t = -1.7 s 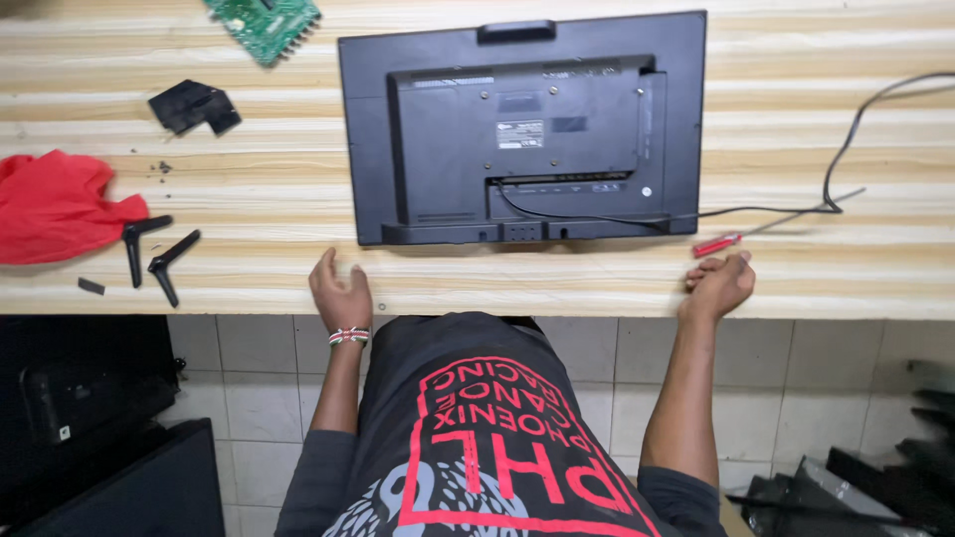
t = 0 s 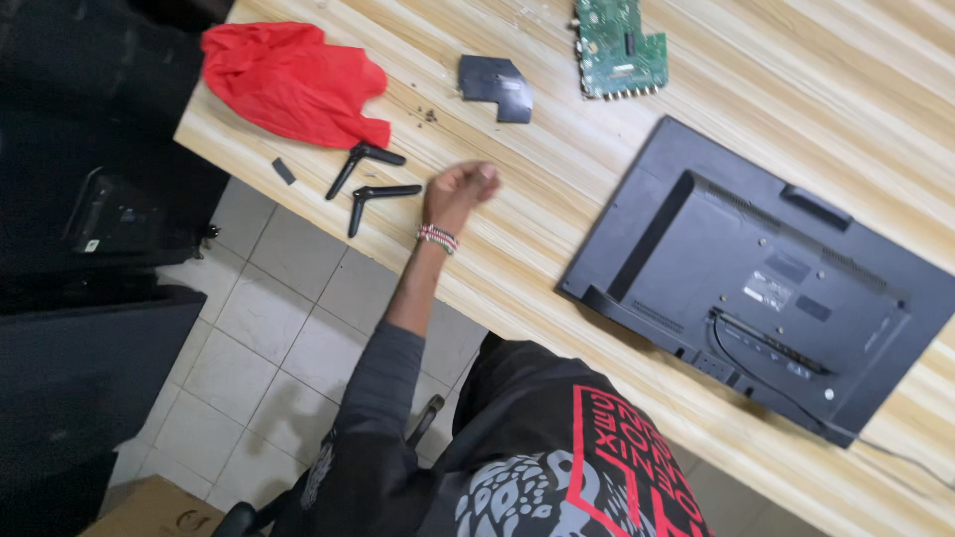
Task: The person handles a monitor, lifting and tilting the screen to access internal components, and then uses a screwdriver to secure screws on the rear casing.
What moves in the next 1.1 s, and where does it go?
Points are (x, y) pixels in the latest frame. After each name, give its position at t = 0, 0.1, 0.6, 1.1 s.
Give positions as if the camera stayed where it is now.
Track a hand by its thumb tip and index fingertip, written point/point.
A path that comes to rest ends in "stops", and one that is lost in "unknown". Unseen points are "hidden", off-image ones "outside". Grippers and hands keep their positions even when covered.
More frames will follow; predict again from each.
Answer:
red-handled screwdriver: hidden (832, 412) (706, 387) (708, 399)
left hand: (487, 170)/(488, 168) (535, 224)/(542, 223) (569, 274)/(581, 276) (571, 289)/(580, 289)
right hand: (869, 525)/(884, 512) (845, 482)/(857, 468) (751, 437)/(750, 415) (754, 441)/(750, 423)

